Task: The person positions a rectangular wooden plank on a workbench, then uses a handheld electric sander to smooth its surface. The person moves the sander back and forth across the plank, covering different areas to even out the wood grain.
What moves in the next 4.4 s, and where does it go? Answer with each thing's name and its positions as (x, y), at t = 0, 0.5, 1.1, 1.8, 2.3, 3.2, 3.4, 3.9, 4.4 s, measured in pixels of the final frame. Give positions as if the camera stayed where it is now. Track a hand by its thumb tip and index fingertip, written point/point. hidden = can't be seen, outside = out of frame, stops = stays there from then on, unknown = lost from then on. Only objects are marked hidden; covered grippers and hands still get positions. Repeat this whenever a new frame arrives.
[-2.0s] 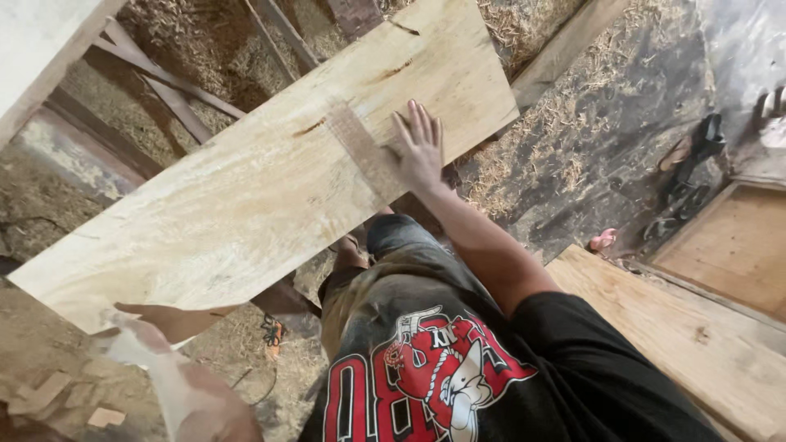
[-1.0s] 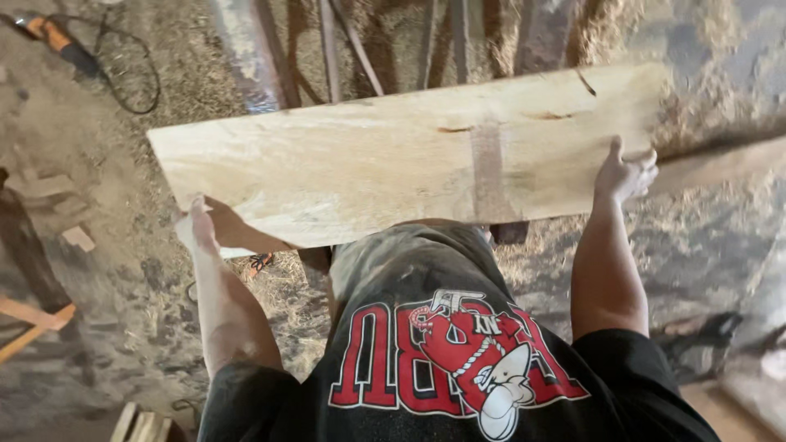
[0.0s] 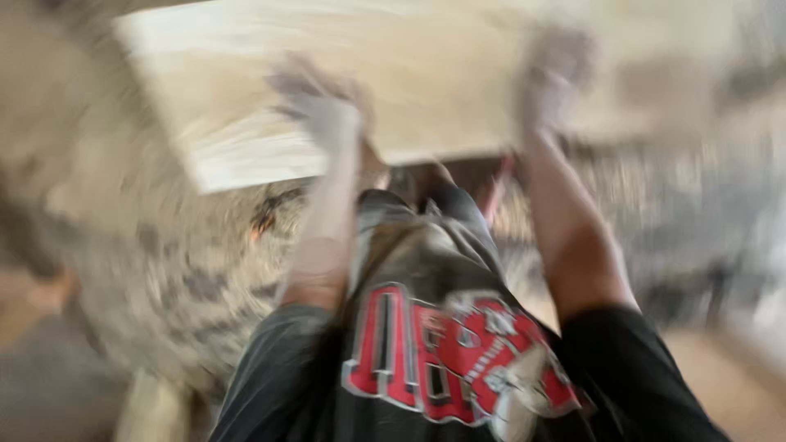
pale rectangular wooden plank: (424, 74) (408, 5) outside stops
left hand: (344, 64)/(277, 52) (361, 31)/(308, 3) (513, 91)/(527, 38) (483, 52)/outside (504, 165)/(522, 111) (450, 127)/(438, 111) (452, 130)/(443, 109) (419, 125)/(422, 102) (484, 136)/(486, 133)
right hand: (536, 51)/(584, 16) (533, 203)/(544, 199) (535, 308)/(515, 286) (500, 200)/(488, 185) (473, 210)/(463, 206) (454, 103)/(447, 104) (451, 102)/(443, 104) (439, 130)/(434, 130) (479, 187)/(472, 182)

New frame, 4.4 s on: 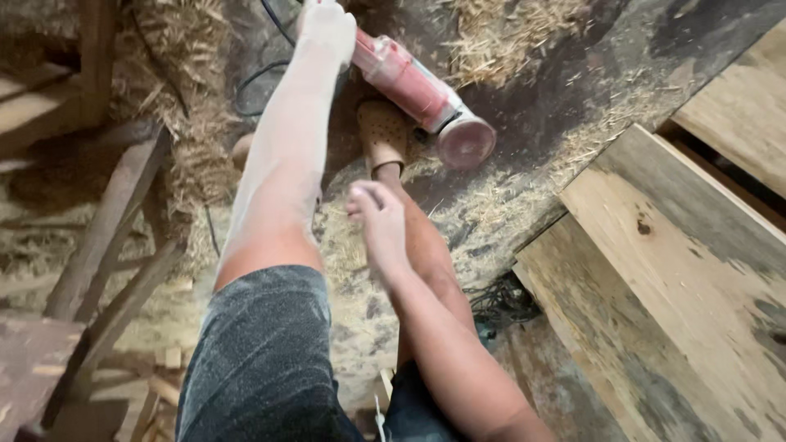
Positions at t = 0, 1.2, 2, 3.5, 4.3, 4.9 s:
red electric disc sander: (408, 83) (237, 360) outside (96, 327) (115, 243) (1, 161)
left hand: (349, 35)/(349, 21) (301, 256)/(292, 251) outside (86, 318)/(59, 259) (79, 213)/(82, 200) outside
right hand: (357, 196)/(352, 188) (343, 139)/(300, 159) outside (319, 246)/(308, 219) (327, 169)/(340, 138) (277, 158)/(289, 124)

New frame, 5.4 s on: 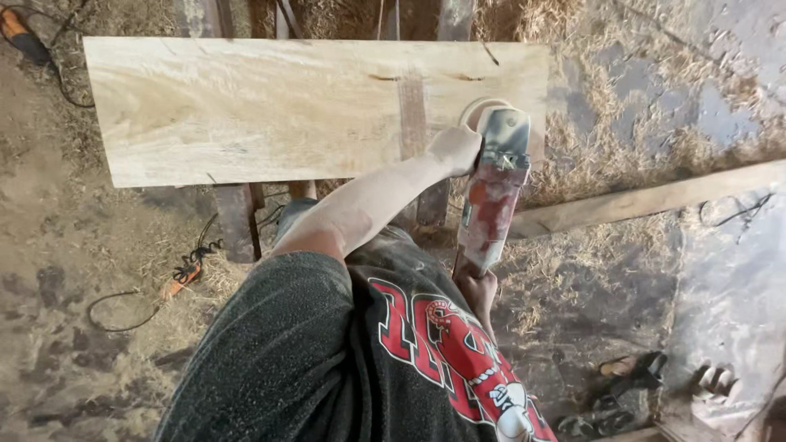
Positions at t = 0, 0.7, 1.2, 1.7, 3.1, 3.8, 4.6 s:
red electric disc sander: (491, 196) (441, 196) (373, 183) (401, 225) (376, 260) (453, 274) (419, 257)
left hand: (467, 154)/(465, 156) (406, 157)/(404, 163) (330, 157)/(325, 156) (372, 196)/(365, 197) (347, 233)/(343, 232) (429, 233)/(426, 235) (396, 227)/(395, 230)
right hand: (466, 271)/(463, 273) (442, 268)/(446, 275) (394, 257)/(404, 247) (421, 304)/(428, 295) (402, 344)/(407, 336) (440, 351)/(440, 356) (427, 341)/(429, 333)

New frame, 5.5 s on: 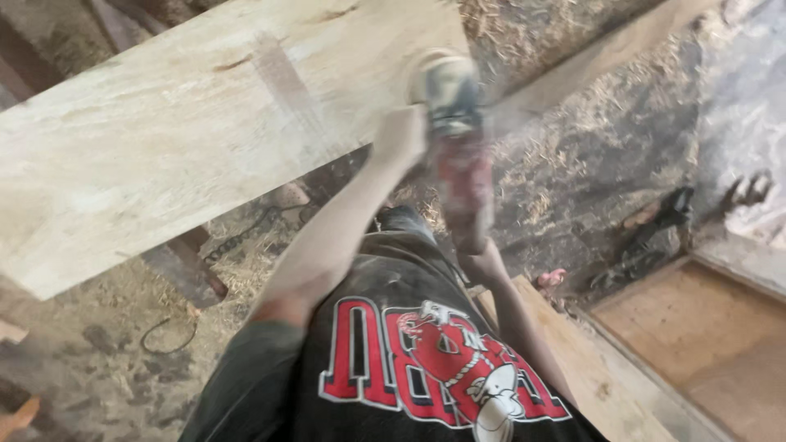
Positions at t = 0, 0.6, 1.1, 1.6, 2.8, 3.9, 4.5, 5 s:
red electric disc sander: (462, 163) (484, 166) (441, 140) (478, 151) (462, 118) (338, 142) (434, 151) (422, 129)
left hand: (421, 122)/(423, 122) (448, 118)/(448, 119) (408, 108)/(404, 107) (440, 106)/(438, 101) (414, 70)/(411, 77) (274, 128)/(281, 127) (403, 121)/(391, 120) (375, 98)/(375, 100)
right hand: (455, 247)/(460, 256) (465, 253)/(468, 253) (446, 238)/(449, 242) (462, 238)/(465, 242) (462, 225)/(464, 221) (400, 224)/(409, 213) (452, 248)/(458, 241) (443, 229)/(446, 230)

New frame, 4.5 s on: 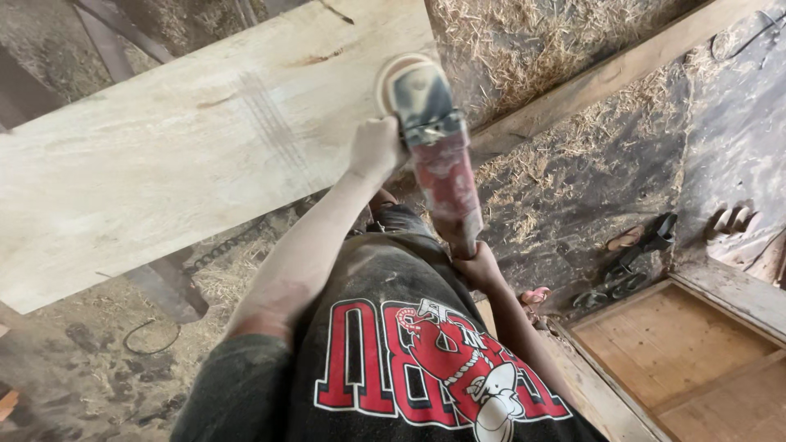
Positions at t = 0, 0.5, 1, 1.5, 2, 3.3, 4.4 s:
red electric disc sander: (440, 166) (430, 144) (379, 130) (472, 114) (337, 114) (387, 83) (426, 73)
left hand: (412, 135)/(401, 134) (385, 112)/(385, 115) (326, 117)/(324, 113) (429, 69)/(427, 72) (278, 104)/(280, 100) (334, 54)/(333, 55) (377, 28)/(374, 28)
right hand: (454, 260)/(460, 254) (447, 242)/(449, 243) (430, 227)/(431, 224) (475, 223)/(477, 220) (407, 202)/(412, 197) (420, 190)/(428, 186) (436, 192)/(441, 189)

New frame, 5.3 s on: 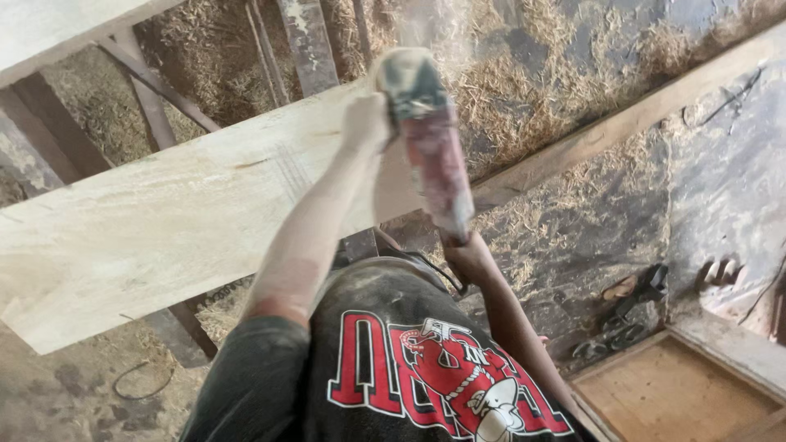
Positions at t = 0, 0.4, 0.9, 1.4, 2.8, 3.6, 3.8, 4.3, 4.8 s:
red electric disc sander: (432, 151) (432, 158) (383, 162) (289, 184) (418, 171) (374, 199) (407, 195) (363, 198) (447, 175)
left hand: (393, 113)/(391, 113) (393, 118)/(389, 115) (339, 128)/(331, 129) (234, 177)/(233, 170) (375, 144)/(371, 140) (331, 183)/(325, 179) (365, 169)/(360, 163) (333, 186)/(323, 181) (407, 137)/(405, 134)
right hand: (449, 253)/(451, 251) (438, 257)/(441, 255) (411, 260)/(417, 252) (364, 262)/(372, 253) (437, 271)/(440, 264) (422, 288)/(426, 281) (432, 286)/(435, 278) (419, 282)/(423, 272) (450, 268)/(452, 274)

